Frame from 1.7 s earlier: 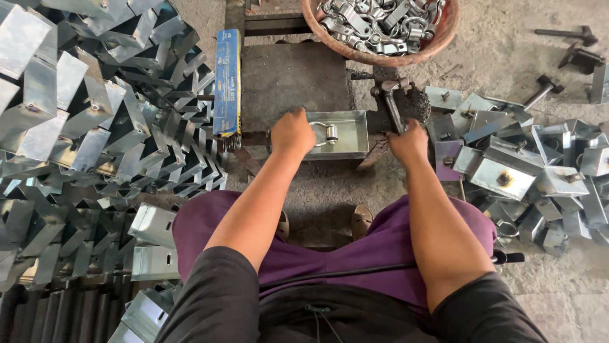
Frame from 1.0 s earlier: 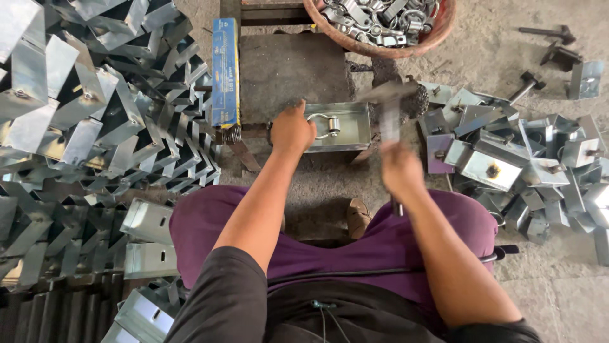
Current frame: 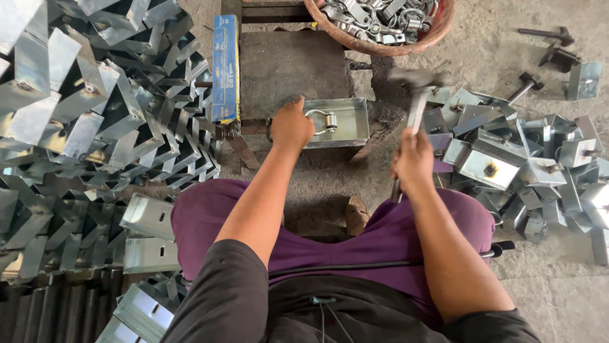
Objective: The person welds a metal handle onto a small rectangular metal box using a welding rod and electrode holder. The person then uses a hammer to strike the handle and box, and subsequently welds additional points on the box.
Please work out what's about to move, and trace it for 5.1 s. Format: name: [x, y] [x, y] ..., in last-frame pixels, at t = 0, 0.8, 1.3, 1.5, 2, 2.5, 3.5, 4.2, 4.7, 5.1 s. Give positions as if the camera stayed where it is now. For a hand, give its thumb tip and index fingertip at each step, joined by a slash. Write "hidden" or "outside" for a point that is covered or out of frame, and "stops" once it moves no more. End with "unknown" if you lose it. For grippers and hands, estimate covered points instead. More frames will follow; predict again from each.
rectangular metal box with ring handle: [331, 123] [327, 99] [316, 115] [318, 120] [320, 102] [316, 107] stops
ball-peen hammer: [416, 112] [396, 115] [393, 108] [397, 113] [404, 122] stops
electrode holder with welding rod and cable: [501, 247] [501, 247] [501, 247] [501, 247] [501, 247] [551, 216] [400, 156] stops
left hand: [308, 117]/[299, 97] [296, 111]/[283, 93] [286, 143]/[277, 110] [284, 144]/[299, 81] [295, 136]/[282, 79] [279, 137]/[268, 92] [269, 135]/[265, 100] [269, 134]/[270, 92] stops
right hand: [402, 130]/[400, 129] [406, 140]/[408, 123] [395, 133]/[408, 114] [394, 134]/[413, 113] [513, 228]/[515, 238] [576, 201]/[562, 197] [372, 163]/[392, 148] stops

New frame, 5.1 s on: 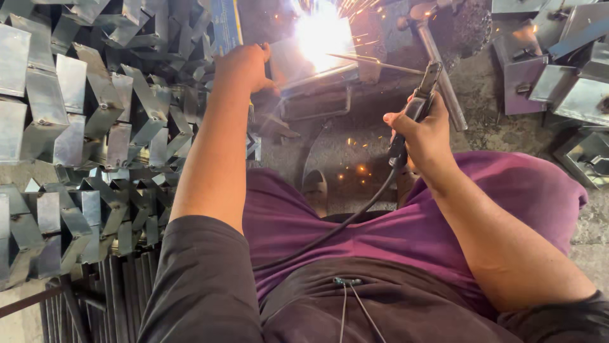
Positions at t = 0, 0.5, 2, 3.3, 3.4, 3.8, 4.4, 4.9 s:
rectangular metal box with ring handle: [313, 56] [316, 55] [256, 72] [256, 72] [256, 72] [256, 72] [281, 67] [296, 64]
electrode holder with welding rod and cable: [416, 108] [419, 109] [260, 147] [267, 144] [265, 143] [267, 140] [555, 153] [573, 231]
left hand: [273, 95]/[266, 48] [274, 90]/[268, 41] [185, 79]/[193, 79] [185, 80]/[194, 77] [185, 80]/[194, 76] [191, 78]/[200, 74] [274, 83]/[227, 30] [285, 99]/[247, 35]
right hand: [390, 116]/[412, 100] [392, 116]/[413, 99] [278, 164]/[269, 122] [278, 160]/[272, 117] [275, 160]/[268, 116] [274, 155]/[267, 111] outside/[588, 112] [573, 230]/[561, 226]

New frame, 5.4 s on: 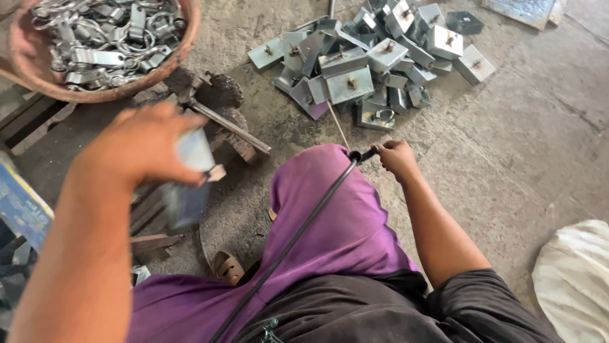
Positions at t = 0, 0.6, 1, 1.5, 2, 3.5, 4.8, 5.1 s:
rectangular metal box with ring handle: [188, 176] [420, 104] hidden hidden hidden hidden hidden hidden
slotted rectangular metal box: outside outside outside outside outside [104, 172] [111, 193] [105, 196]
ball-peen hammer: [221, 118] [221, 118] [221, 118] [221, 118] [221, 118] [221, 118] [189, 102] [168, 115]
electrode holder with welding rod and cable: [365, 154] [356, 133] stops
left hand: [196, 183]/[203, 116] [250, 156]/[222, 115] [76, 258]/[44, 253] outside outside [157, 26]/outside [60, 163]/[50, 168] [59, 163]/[51, 168]
right hand: [376, 145]/[379, 152] [394, 137]/[396, 143] [288, 106]/[291, 111] [165, 131]/[170, 132] [132, 198]/[141, 196] [165, 162]/[160, 153] [217, 124]/[217, 106] [199, 139]/[204, 124]

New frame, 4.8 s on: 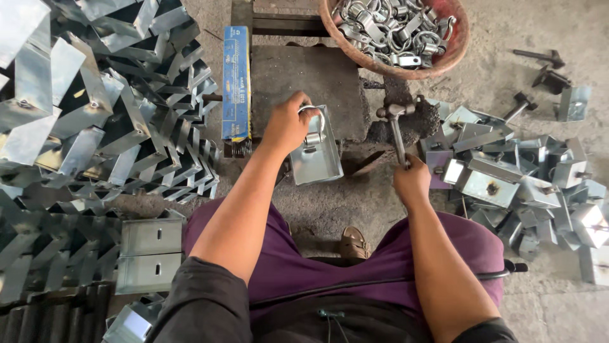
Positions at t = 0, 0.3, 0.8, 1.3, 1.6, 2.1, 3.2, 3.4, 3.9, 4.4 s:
slotted rectangular metal box: [313, 148] [317, 148] [317, 151] [317, 144] [315, 145] [320, 120] [310, 113] [309, 112] [304, 113] [298, 116]
ball-peen hammer: [397, 135] [392, 135] [553, 179] [353, 162] [418, 149] [409, 143] [412, 151] stops
electrode holder with welding rod and cable: [515, 267] [515, 267] [515, 267] [515, 267] [515, 267] [515, 267] [482, 269] [506, 254] [466, 163] [396, 166]
metal ring handle with tab: [312, 130] [312, 128] [310, 132] [308, 131] [307, 136] [320, 88] [313, 106] [312, 105] [310, 106] [307, 107]
left hand: [316, 109]/[307, 106] [316, 108]/[308, 107] [316, 113]/[307, 113] [316, 119]/[310, 114] [302, 119]/[297, 108] [315, 140]/[315, 133] [312, 103]/[308, 98] [309, 100]/[306, 95] [307, 102]/[301, 98] [304, 104]/[298, 100]
right hand: [399, 164]/[407, 153] [392, 166]/[399, 159] [502, 193]/[497, 179] [362, 203]/[365, 204] [404, 190]/[403, 186] [419, 175]/[424, 157] [474, 253]/[459, 258] [502, 244]/[508, 233] [459, 160]/[465, 153] [358, 179]/[383, 167]

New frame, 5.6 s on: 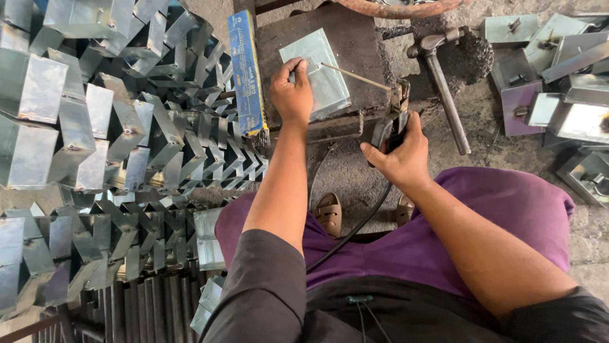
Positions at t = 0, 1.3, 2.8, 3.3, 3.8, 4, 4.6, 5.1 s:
slotted rectangular metal box: [317, 74] [319, 69] [314, 81] [306, 80] [309, 83] [319, 77] [325, 94] [326, 87]
electrode holder with welding rod and cable: [394, 122] [390, 119] [445, 105] [487, 127] [503, 120] [502, 126] [428, 130] [431, 128]
metal ring handle with tab: [312, 68] hidden [310, 73] [301, 73] [303, 77] [315, 70] [324, 92] hidden
left hand: [304, 63]/[300, 62] [302, 62]/[300, 60] [280, 77]/[270, 73] [344, 108]/[287, 101] [282, 131]/[327, 115] [284, 124]/[323, 107] [290, 136]/[278, 79] [290, 133]/[280, 77]
right hand: [365, 145]/[392, 124] [361, 146]/[386, 123] [417, 102]/[450, 85] [461, 94]/[489, 83] [469, 99]/[492, 83] [473, 105]/[494, 86] [400, 130]/[419, 110] [403, 128]/[415, 108]

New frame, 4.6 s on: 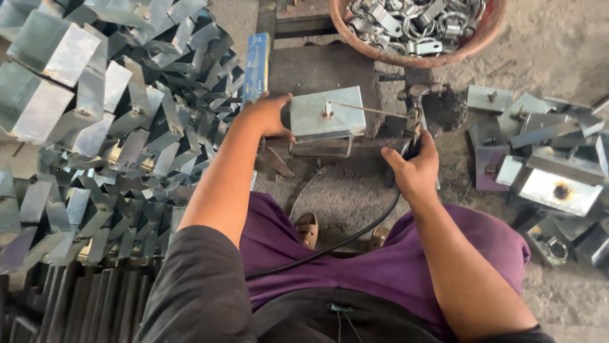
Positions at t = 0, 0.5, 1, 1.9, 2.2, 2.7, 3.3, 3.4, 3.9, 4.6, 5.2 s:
electrode holder with welding rod and cable: [411, 138] [407, 142] [408, 142] [409, 142] [407, 140] [375, 156] [307, 174] [305, 175] [302, 171] [303, 166] [305, 161]
left hand: [290, 144]/[289, 93] [290, 141]/[290, 92] [292, 141]/[292, 91] [293, 140]/[291, 91] [295, 142]/[292, 87] [359, 211]/[350, 190] [368, 203]/[362, 184] [370, 197]/[362, 177] [372, 201]/[367, 182] [370, 202]/[366, 183] [369, 207]/[366, 186]
right hand: [388, 149]/[406, 135] [391, 148]/[403, 134] [394, 147]/[404, 135] [394, 147]/[403, 136] [396, 143]/[407, 132] [370, 164]/[388, 131] [316, 190]/[304, 162] [315, 191]/[304, 163] [305, 188]/[297, 159] [307, 185]/[300, 152] [309, 177]/[304, 145]

